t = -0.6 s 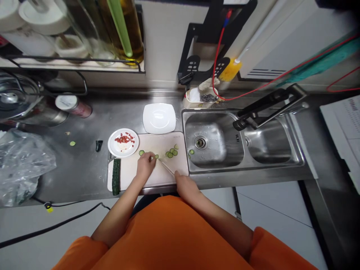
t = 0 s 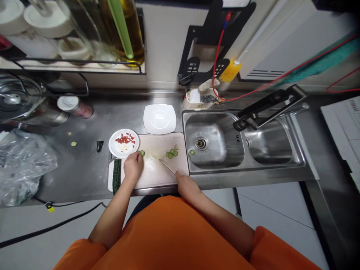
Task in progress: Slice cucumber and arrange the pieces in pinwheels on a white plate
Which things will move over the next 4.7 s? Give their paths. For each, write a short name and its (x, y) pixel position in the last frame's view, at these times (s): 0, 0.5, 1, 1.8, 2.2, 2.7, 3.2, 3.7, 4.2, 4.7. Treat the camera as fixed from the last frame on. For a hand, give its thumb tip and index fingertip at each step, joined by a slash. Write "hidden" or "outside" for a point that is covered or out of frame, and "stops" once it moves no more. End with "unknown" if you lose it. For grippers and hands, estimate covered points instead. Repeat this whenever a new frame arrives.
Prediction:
cucumber slice: hidden hidden hidden (158, 156) (156, 154) (156, 154) (156, 154) (156, 154) (157, 155) (142, 153)
left hand: (140, 155)/(142, 153) (162, 154)/(163, 151) (169, 155)/(170, 154) (156, 156)/(159, 158) (155, 158)/(155, 153) (155, 157)/(155, 154) (155, 157)/(155, 154) (155, 157)/(155, 154) (156, 156)/(155, 157) (140, 155)/(140, 155)
right hand: (183, 182)/(177, 176) (183, 182)/(178, 179) (183, 182)/(178, 179) (186, 182)/(179, 178) (186, 183)/(179, 178) (177, 176)/(172, 172) (176, 176)/(171, 172) (175, 176)/(170, 172) (182, 181)/(176, 177) (183, 181)/(177, 176)

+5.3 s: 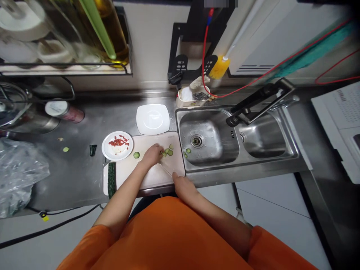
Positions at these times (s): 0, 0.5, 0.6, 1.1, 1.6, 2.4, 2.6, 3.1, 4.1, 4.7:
kitchen knife with black handle: (168, 171) (167, 170) (167, 169) (163, 165) (162, 164) (164, 167) (166, 169) (166, 169) (168, 170) (166, 166)
cucumber slice: (164, 154) (157, 154) (153, 156) (151, 156) (151, 156) (152, 156) (150, 155) (137, 154) stops
cucumber slice: hidden hidden hidden hidden hidden hidden hidden hidden (169, 151) (150, 156)
left hand: (161, 154)/(164, 152) (156, 154)/(156, 155) (151, 155)/(153, 156) (149, 159)/(150, 156) (149, 159)/(150, 155) (149, 158)/(150, 158) (147, 157)/(148, 158) (134, 157)/(134, 155) (168, 152)/(168, 153) (148, 156)/(149, 154)
right hand: (180, 183)/(174, 177) (181, 182)/(175, 177) (181, 182)/(175, 176) (175, 176)/(170, 173) (173, 174)/(168, 172) (176, 178)/(171, 175) (180, 180)/(174, 176) (180, 181)/(174, 176) (179, 179)/(174, 175) (180, 179)/(173, 174)

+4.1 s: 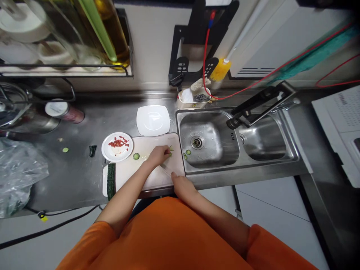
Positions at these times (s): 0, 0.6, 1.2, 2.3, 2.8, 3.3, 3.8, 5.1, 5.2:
kitchen knife with black handle: (168, 172) (166, 168) (163, 167) (161, 167) (165, 170) (165, 170) (165, 171) (164, 165) (162, 166)
cucumber slice: (169, 152) (150, 157) (152, 157) (152, 157) (152, 157) (136, 155) stops
cucumber slice: hidden (167, 152) (167, 152) (167, 152) (167, 152) (167, 152) (167, 152) (151, 155) (150, 155)
left hand: (167, 154)/(168, 154) (148, 158)/(149, 155) (148, 160)/(149, 155) (149, 160)/(150, 156) (150, 158)/(151, 158) (133, 157)/(134, 157) (165, 151)/(166, 149) (149, 158)/(149, 155) (149, 158)/(150, 155)
right hand: (178, 181)/(173, 177) (179, 181)/(173, 175) (173, 177)/(168, 172) (171, 177)/(166, 171) (176, 181)/(171, 176) (177, 181)/(172, 176) (176, 180)/(171, 177) (175, 178)/(169, 168) (173, 178)/(167, 168)

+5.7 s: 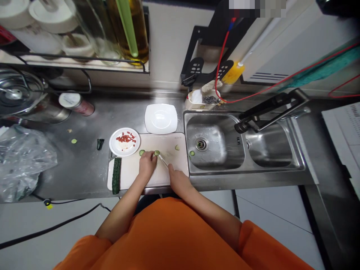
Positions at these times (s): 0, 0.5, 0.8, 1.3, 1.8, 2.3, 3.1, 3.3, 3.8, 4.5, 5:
kitchen knife with black handle: (166, 164) (166, 163) (166, 165) (172, 170) (172, 169) (180, 161) (180, 151) (180, 146) (179, 156) stops
white square plate: (161, 119) (161, 119) (161, 119) (161, 119) (161, 119) (161, 119) (161, 119) (161, 119) (162, 118) (162, 148) (162, 152)
cucumber slice: (157, 153) (157, 152) (157, 153) (159, 154) (143, 153) (143, 153) hidden hidden hidden (141, 152) (141, 152)
left hand: (156, 155)/(156, 153) (155, 155)/(155, 153) (155, 155)/(156, 152) (157, 153)/(157, 154) (140, 153)/(140, 152) (142, 153)/(142, 151) (146, 149)/(147, 145) (147, 140)/(146, 136) (150, 130)/(148, 130) (148, 162)/(146, 160) (149, 166)/(147, 164)
right hand: (175, 175)/(170, 166) (174, 174)/(169, 168) (176, 176)/(170, 170) (180, 180)/(175, 174) (181, 180)/(175, 174) (182, 179)/(178, 164) (179, 167)/(178, 157) (177, 159)/(177, 157) (177, 124)/(176, 123) (179, 156)/(179, 154) (179, 159)/(180, 156)

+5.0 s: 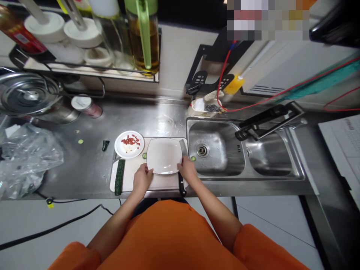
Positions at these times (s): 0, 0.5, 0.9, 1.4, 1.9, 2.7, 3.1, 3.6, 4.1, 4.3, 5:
cucumber slice: (145, 155) (145, 155) (144, 155) (144, 156) (145, 155) (163, 157) (164, 151) (165, 146) stops
left hand: (151, 169)/(149, 167) (144, 158)/(144, 153) (144, 158)/(144, 154) (141, 158)/(141, 156) (143, 158)/(144, 156) (163, 155)/(162, 155) (164, 150)/(162, 148) (163, 142)/(164, 142) stops
right hand: (181, 164)/(181, 161) (181, 165)/(181, 161) (180, 166)/(180, 160) (180, 166)/(179, 161) (169, 164)/(167, 160) (166, 157)/(165, 158) (167, 154)/(166, 156) (167, 146)/(166, 148) (168, 144)/(169, 144) (167, 148)/(166, 145) (166, 153)/(164, 146)

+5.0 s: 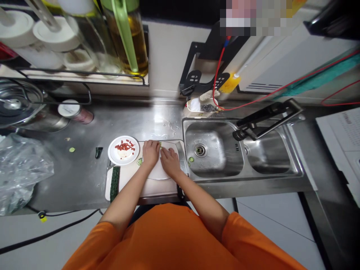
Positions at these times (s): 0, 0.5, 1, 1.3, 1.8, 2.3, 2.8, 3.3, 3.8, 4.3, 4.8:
cucumber slice: hidden hidden (139, 162) (139, 161) (139, 161) (158, 162) (162, 159) (161, 148) stops
left hand: (159, 144)/(159, 143) (158, 144)/(159, 143) (136, 165)/(135, 162) (138, 164)/(137, 162) (140, 164)/(139, 162) (156, 160)/(157, 161) (161, 160)/(161, 157) (159, 149)/(159, 148) stops
right hand: (162, 157)/(160, 149) (162, 157)/(160, 150) (164, 166)/(162, 160) (163, 168)/(161, 163) (162, 166)/(159, 163) (161, 159)/(160, 161) (164, 157)/(164, 160) (165, 146)/(164, 148) (163, 143)/(162, 145) stops

